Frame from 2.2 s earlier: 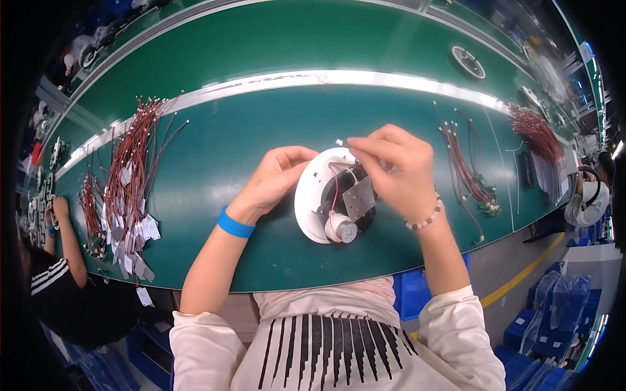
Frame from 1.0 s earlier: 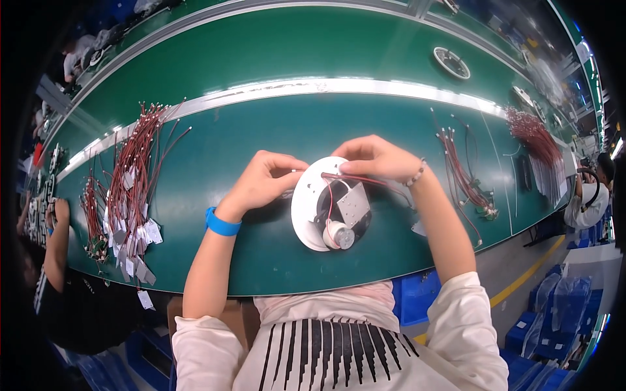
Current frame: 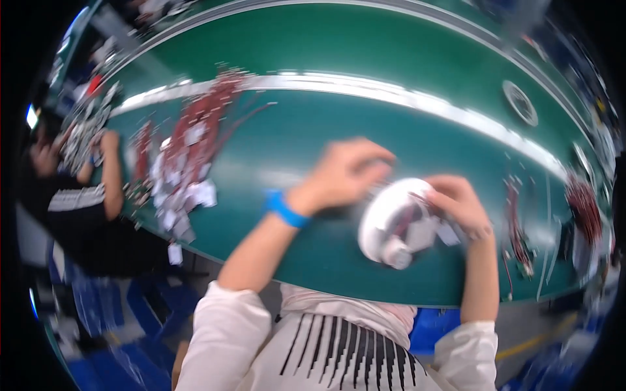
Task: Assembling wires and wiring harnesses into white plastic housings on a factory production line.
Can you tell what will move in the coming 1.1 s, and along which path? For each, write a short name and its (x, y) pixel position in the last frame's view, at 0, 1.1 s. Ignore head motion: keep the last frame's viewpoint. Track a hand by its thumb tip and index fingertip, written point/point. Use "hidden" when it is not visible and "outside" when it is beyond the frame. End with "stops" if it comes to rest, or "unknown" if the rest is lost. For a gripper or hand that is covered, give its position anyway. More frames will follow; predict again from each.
white round housing with motor: (399, 223) (383, 225)
left hand: (375, 163)/(382, 155) (384, 179)/(383, 190)
right hand: (427, 194)/(418, 187) (401, 199)/(402, 175)

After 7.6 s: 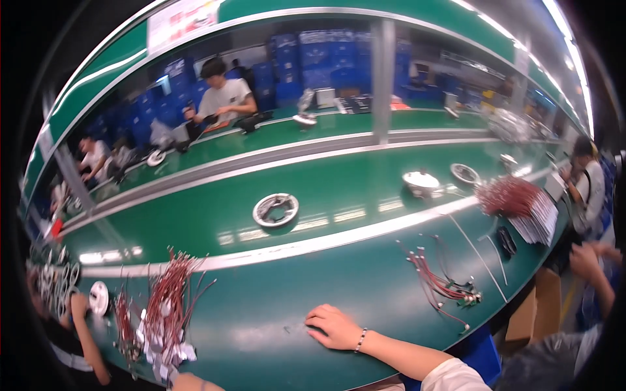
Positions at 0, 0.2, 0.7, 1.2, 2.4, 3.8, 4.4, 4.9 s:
white round housing with motor: (421, 183) (421, 183) (421, 183) (421, 183) (421, 183) (360, 195) (340, 194) (272, 337)
left hand: outside (339, 379)/(349, 368) (333, 351)/(339, 331) (341, 356)/(344, 336) (346, 361)/(349, 336) (326, 314)/(328, 305) (328, 313)/(331, 303) (314, 311)/(312, 304)
right hand: (315, 330)/(314, 323) (303, 341)/(295, 331) (298, 346)/(287, 326) (298, 342)/(289, 323) (309, 353)/(299, 342) (367, 218)/(371, 202) (356, 184)/(359, 181) (301, 302)/(288, 292)

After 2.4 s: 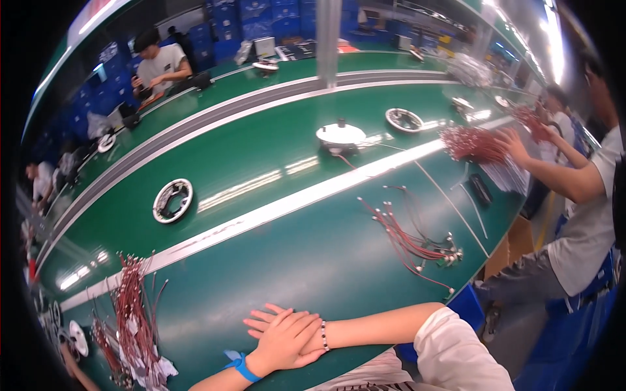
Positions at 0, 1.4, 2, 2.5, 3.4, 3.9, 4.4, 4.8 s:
white round housing with motor: (341, 137) (314, 144) (295, 144) (254, 352) (255, 343) (243, 346) stops
left hand: (324, 349)/(321, 322) (288, 298)/(288, 288) (291, 296)/(291, 285) (272, 306)/(268, 298) (245, 302)/(250, 295) (244, 316)/(256, 315) (264, 323)/(262, 322) (261, 317)/(265, 319)
right hand: (282, 343)/(268, 332) (318, 173)/(321, 153) (300, 135)/(303, 131) (252, 304)/(232, 297) (272, 300)/(262, 296) (265, 319)/(254, 315) (260, 333)/(247, 335) (263, 335)/(244, 336)

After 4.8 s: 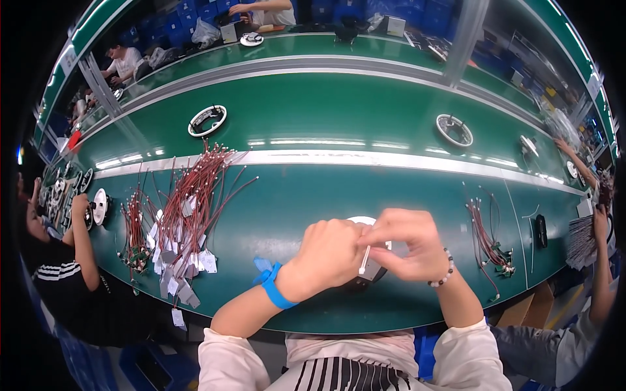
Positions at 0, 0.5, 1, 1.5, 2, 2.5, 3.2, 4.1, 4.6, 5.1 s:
white round housing with motor: (362, 254) (370, 252) (360, 259) (357, 259) (358, 259) (357, 268) (343, 274) (371, 269) (372, 260) (372, 262)
red wire with white plate: hidden hidden hidden hidden hidden hidden hidden hidden (192, 198) (169, 191)
left hand: (369, 239)/(364, 245) (365, 270)/(371, 235) (341, 237)/(344, 235) (340, 241)/(343, 237) (341, 241)/(344, 237) (344, 251)/(350, 230) (340, 249)/(343, 244) (266, 191)/(257, 184) (171, 169)/(174, 170) (150, 132)/(155, 133)
right hand: (377, 252)/(366, 244) (424, 233)/(424, 220) (401, 226)/(400, 217) (396, 239)/(393, 235) (380, 236)/(376, 233) (367, 252)/(370, 244) (357, 232)/(362, 226) (388, 232)/(382, 242) (389, 222)/(384, 235) (388, 220)/(384, 236)

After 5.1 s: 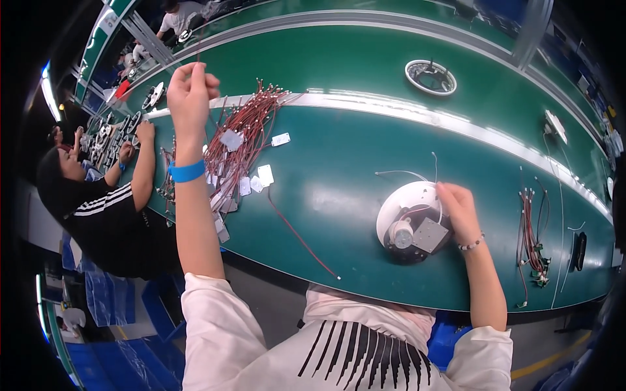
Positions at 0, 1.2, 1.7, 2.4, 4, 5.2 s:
red wire with white plate: (215, 119) (334, 179) (398, 125) (477, 193) (452, 211) hidden
black wire with small circuit board: (545, 210) (542, 219) (490, 226) (474, 181) (454, 216) hidden
left hand: (201, 63)/(205, 66) (343, 136)/(353, 137) (388, 134)/(403, 141) (457, 214)/(449, 212) (422, 176)/(433, 190) (427, 196)/(432, 195)
right hand: (439, 182)/(433, 199) (544, 232)/(548, 232) (493, 212)/(498, 215) (489, 229)/(476, 203) (445, 208)/(446, 206) (455, 198)/(457, 202)

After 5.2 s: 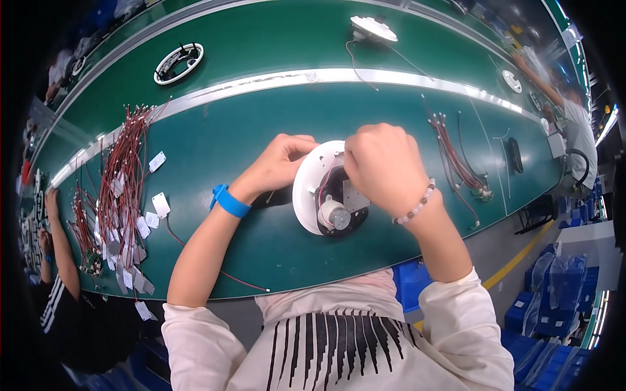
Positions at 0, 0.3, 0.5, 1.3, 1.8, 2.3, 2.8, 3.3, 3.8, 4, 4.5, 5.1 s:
white round housing with motor: (331, 189) (336, 188) (335, 180) (341, 184) (338, 181) (339, 175) (345, 175) (342, 174) (346, 177) stops
red wire with white plate: hidden hidden hidden hidden (442, 186) (411, 193) (425, 194) (432, 197) (432, 192) (432, 190) (431, 185) (427, 186)
black wire with small circuit board: hidden hidden hidden (407, 168) (406, 155) (394, 179) hidden hidden hidden hidden hidden hidden
left hand: (326, 163)/(332, 159) (331, 164)/(337, 160) (330, 159)/(337, 153) (332, 158)/(337, 157) (326, 158)/(328, 154) (324, 152)/(327, 147) (326, 151)/(335, 146) (323, 138)/(339, 140) (333, 143)/(338, 141) (334, 147)/(338, 144) (343, 151)/(343, 149) (339, 149)/(340, 147)
right hand: (359, 155)/(363, 159) (359, 161)/(362, 159) (359, 149)/(360, 146) (353, 146)/(355, 143) (345, 144)/(352, 148) (354, 135)/(350, 132) (356, 137)/(354, 135) (358, 139)/(357, 135) (358, 152)/(361, 146) (359, 154)/(359, 147) (369, 152)/(369, 148) (372, 144)/(373, 142)

